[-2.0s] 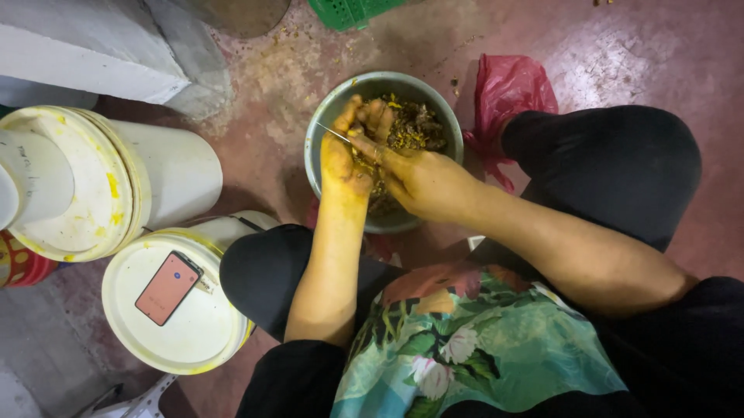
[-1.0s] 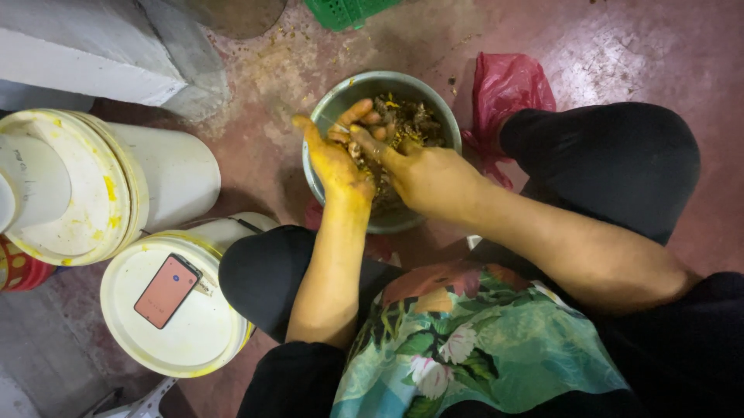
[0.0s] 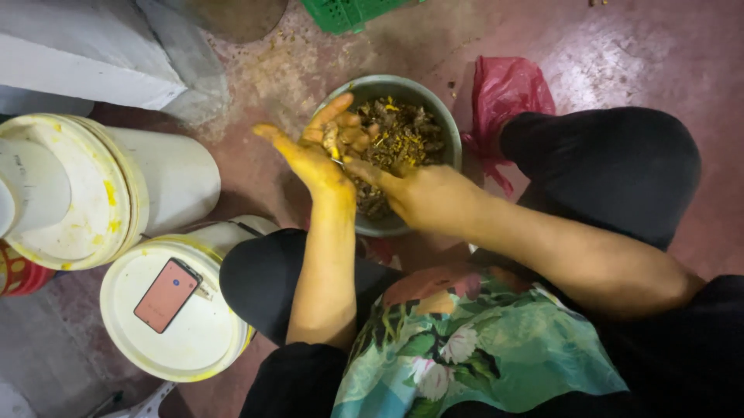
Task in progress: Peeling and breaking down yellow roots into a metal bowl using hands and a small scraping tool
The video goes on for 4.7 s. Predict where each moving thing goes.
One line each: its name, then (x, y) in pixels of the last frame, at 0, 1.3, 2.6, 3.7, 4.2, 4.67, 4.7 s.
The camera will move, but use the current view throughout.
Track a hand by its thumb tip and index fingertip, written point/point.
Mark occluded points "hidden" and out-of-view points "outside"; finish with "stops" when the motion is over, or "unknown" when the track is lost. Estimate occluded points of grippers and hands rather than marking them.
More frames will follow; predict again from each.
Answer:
small knife: (346, 165) (347, 157) (356, 121) (357, 115) (356, 129) (366, 129) (361, 137)
turmeric root: (331, 139) (343, 131) (362, 125) (364, 127) (364, 128) (373, 128) (370, 130)
left hand: (259, 130)/(346, 94) (277, 120)/(353, 90) (372, 148)/(363, 76) (382, 160)/(361, 77) (378, 166)/(362, 77) (390, 150)/(370, 85) (385, 149)/(366, 87)
right hand: (389, 193)/(353, 163) (378, 177)/(357, 136) (385, 148)/(365, 101) (387, 144)/(367, 101) (387, 153)/(366, 108) (380, 129)/(371, 104) (383, 137)/(374, 113)

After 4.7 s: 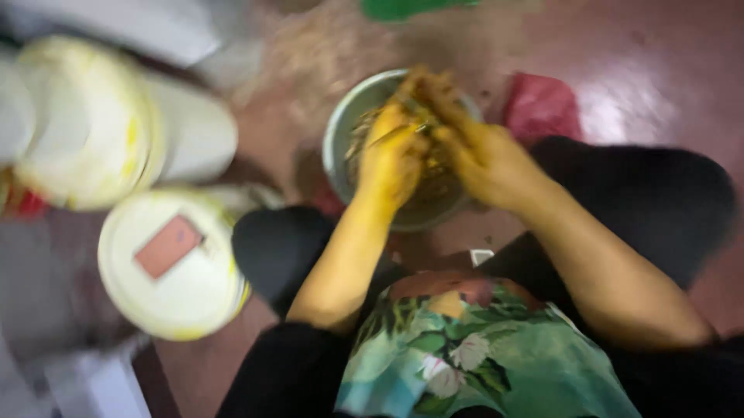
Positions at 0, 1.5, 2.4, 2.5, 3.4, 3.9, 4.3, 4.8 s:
small knife: (409, 128) (448, 110) (415, 129) (398, 154) (414, 126) (415, 124) (406, 145) (417, 121)
turmeric root: (416, 123) (380, 129) (390, 136) (384, 132) (391, 116) (386, 109) (397, 113) (397, 115)
left hand: (428, 145)/(422, 80) (393, 101)/(407, 65) (350, 99)/(396, 103) (347, 98)/(390, 102) (389, 93)/(406, 90) (384, 97)/(400, 86) (396, 100)/(409, 98) (391, 94)/(409, 72)
right hand: (433, 132)/(426, 107) (461, 138)/(453, 125) (440, 153)/(448, 142) (437, 179)/(434, 164) (436, 153)/(449, 146) (442, 169)/(440, 152) (434, 175)/(425, 150) (441, 145)/(449, 134)

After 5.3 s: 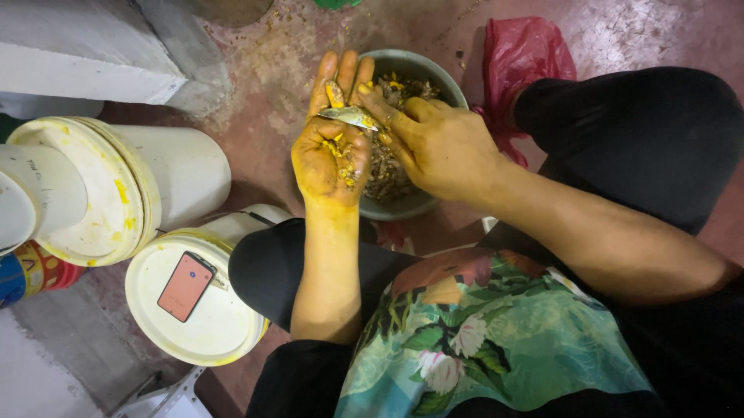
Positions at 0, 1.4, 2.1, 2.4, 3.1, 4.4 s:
small knife: (353, 117) (341, 132) (350, 105) (349, 109) (352, 96) (360, 96)
turmeric root: (336, 104) (326, 110) (345, 108) (354, 113) (363, 117) (332, 112)
left hand: (344, 132)/(332, 57) (318, 101)/(317, 63) (340, 105)/(342, 65) (346, 113)/(349, 67) (354, 108)/(359, 68) (319, 101)/(329, 76)
right hand: (385, 139)/(364, 96) (376, 151)/(346, 111) (381, 126)/(355, 75) (381, 133)/(354, 86) (380, 119)/(354, 68) (385, 118)/(376, 97)

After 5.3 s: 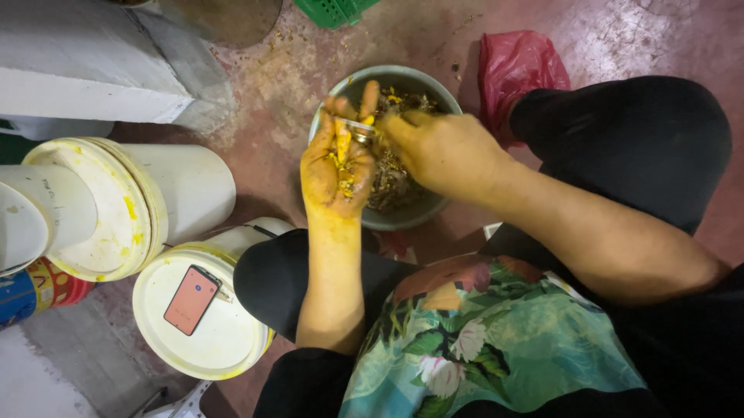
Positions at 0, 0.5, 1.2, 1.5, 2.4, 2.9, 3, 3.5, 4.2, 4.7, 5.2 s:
small knife: (362, 127) (357, 160) (354, 166) (372, 106) (407, 73) (354, 136) (353, 134) (355, 124) (356, 123) (367, 110) (369, 100)
turmeric root: (342, 140) (329, 142) (334, 142) (331, 133) (379, 108) (332, 110) (341, 108) (351, 105) (356, 106) (361, 110) (372, 118)
left hand: (327, 117)/(332, 104) (314, 119)/(316, 110) (314, 117)/(321, 105) (308, 112)/(323, 86) (376, 126)/(364, 92) (318, 120)/(316, 87) (331, 120)/(324, 86) (345, 121)/(336, 89) (346, 125)/(340, 97) (355, 126)/(352, 98) (361, 130)/(358, 108)
right hand: (393, 144)/(393, 132) (396, 165)/(385, 152) (393, 176)/(382, 161) (383, 142)/(393, 123) (387, 115)/(395, 78) (374, 148)/(358, 100) (376, 147)/(361, 104) (381, 141)/(360, 94) (379, 141)/(357, 92) (383, 129)/(373, 61) (388, 122)/(371, 64)

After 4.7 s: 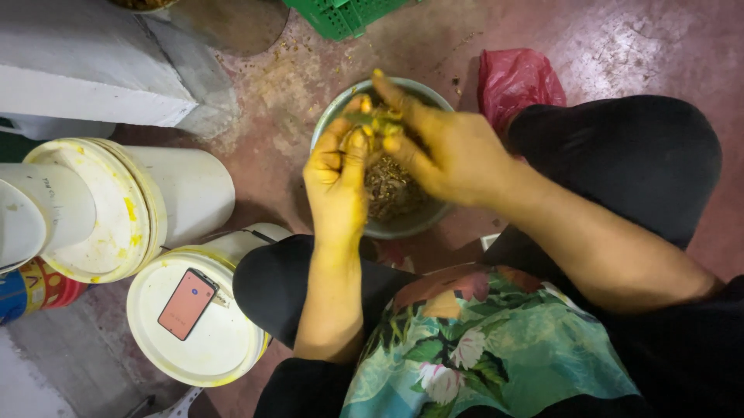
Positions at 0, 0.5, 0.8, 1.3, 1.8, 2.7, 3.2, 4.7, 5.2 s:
small knife: (374, 121) (376, 112) (364, 143) (364, 136) (368, 126) (383, 104) (373, 127) (378, 108) (378, 113)
turmeric root: (367, 121) (378, 129) (367, 121) (373, 120) (376, 118) (376, 128) (372, 121) (378, 132) (378, 135)
left hand: (361, 136)/(358, 109) (367, 140)/(364, 119) (358, 137)/(362, 109) (364, 138)/(367, 113) (369, 135)/(373, 118) (368, 133)/(365, 110) (359, 135)/(366, 110) (365, 138)/(365, 115) (365, 140)/(365, 117)
right hand: (389, 139)/(381, 75) (393, 133)/(378, 78) (386, 158)/(380, 81) (386, 153)/(382, 88) (387, 145)/(385, 88) (392, 113)/(388, 103) (391, 142)/(380, 82) (383, 122)/(381, 113) (386, 122)/(378, 114)

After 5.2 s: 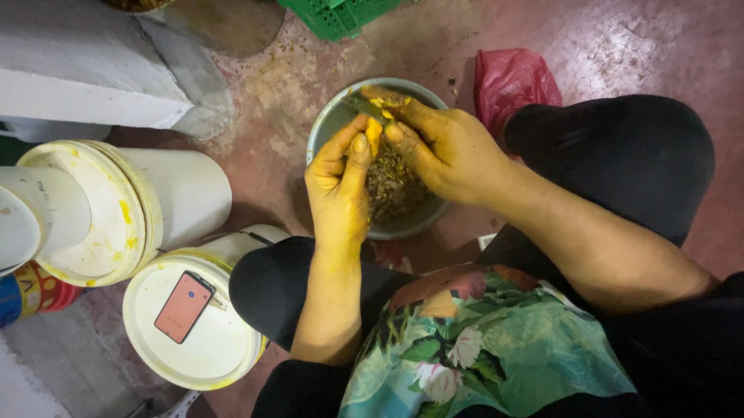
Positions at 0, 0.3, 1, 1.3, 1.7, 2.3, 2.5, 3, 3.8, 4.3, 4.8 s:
small knife: (372, 109) (375, 110) (375, 106) (377, 105) (376, 107) (384, 97) (389, 111) hidden hidden hidden hidden
turmeric root: (373, 132) (376, 128) (380, 127) (382, 126) (383, 127) (390, 127) (391, 130) (399, 139) (355, 152) (250, 194) hidden
left hand: (360, 138)/(360, 115) (365, 139)/(362, 115) (371, 140)/(368, 116) (373, 142)/(369, 117) (374, 144)/(368, 118) (383, 143)/(376, 119) (398, 145)/(375, 115) (406, 145)/(405, 131) (355, 166)/(349, 159) (261, 205)/(247, 196) unknown
right hand: (381, 118)/(373, 111) (383, 117)/(375, 109) (384, 119)/(378, 103) (385, 113)/(374, 106) (384, 114)/(376, 115) (394, 112)/(390, 99) (403, 136)/(417, 117) (420, 191)/(432, 183) (421, 214)/(434, 200) (414, 211)/(429, 196) (419, 216)/(421, 199)

